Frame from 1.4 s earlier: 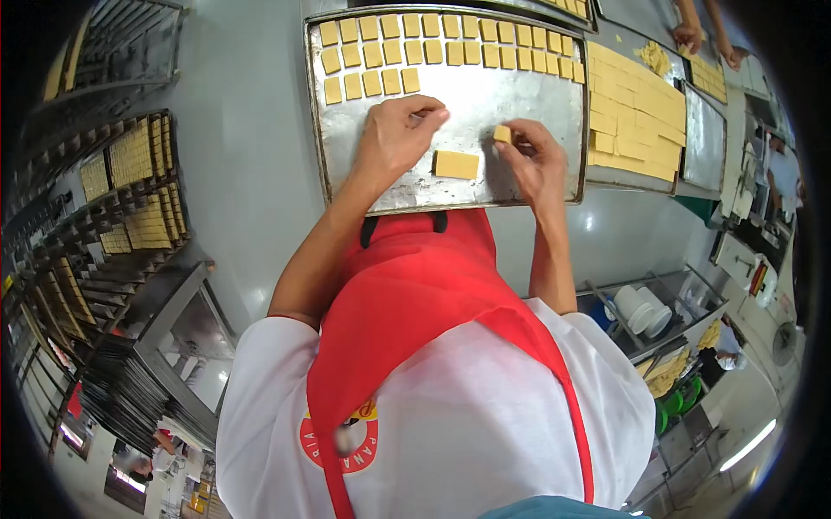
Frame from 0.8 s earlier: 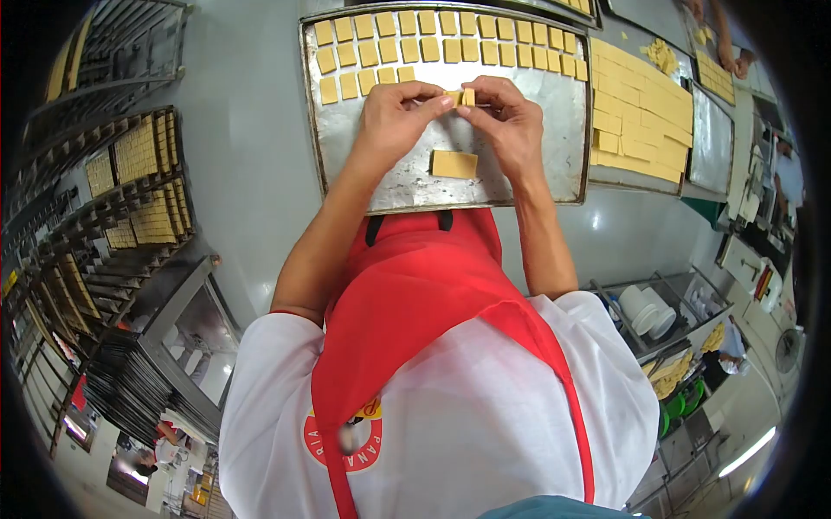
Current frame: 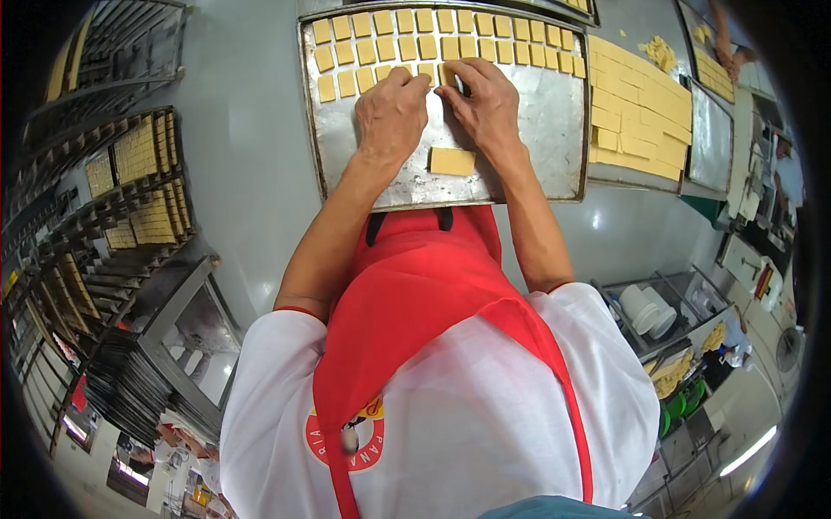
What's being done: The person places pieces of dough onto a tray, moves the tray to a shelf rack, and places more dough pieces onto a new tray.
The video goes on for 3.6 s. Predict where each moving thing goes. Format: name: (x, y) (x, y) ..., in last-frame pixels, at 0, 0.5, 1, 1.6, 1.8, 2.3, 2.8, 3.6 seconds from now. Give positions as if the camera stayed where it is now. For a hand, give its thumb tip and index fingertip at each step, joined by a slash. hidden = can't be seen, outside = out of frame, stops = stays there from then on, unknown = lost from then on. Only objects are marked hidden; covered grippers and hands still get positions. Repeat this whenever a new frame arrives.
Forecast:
yellow dough strip: (452, 161) (448, 159) (472, 134) (495, 148) (484, 144) (471, 122) (458, 102) (508, 102)
small yellow dough piece: hidden hidden hidden (519, 137) (509, 125) (469, 79) stops
small yellow dough piece: hidden hidden hidden (531, 139) (529, 128) (492, 81) stops
left hand: (427, 92)/(425, 81) (424, 130)/(417, 108) (492, 147)/(483, 125) (526, 142)/(515, 136) (514, 131)/(509, 129) (468, 97)/(470, 87) (477, 93)/(472, 74) (528, 103)/(519, 103)
right hand: (442, 86)/(452, 66) (459, 179)/(442, 132) (495, 155)/(504, 123) (526, 148)/(523, 125) (521, 136)/(521, 112) (498, 97)/(494, 83) (496, 89)/(493, 75) (531, 111)/(531, 90)

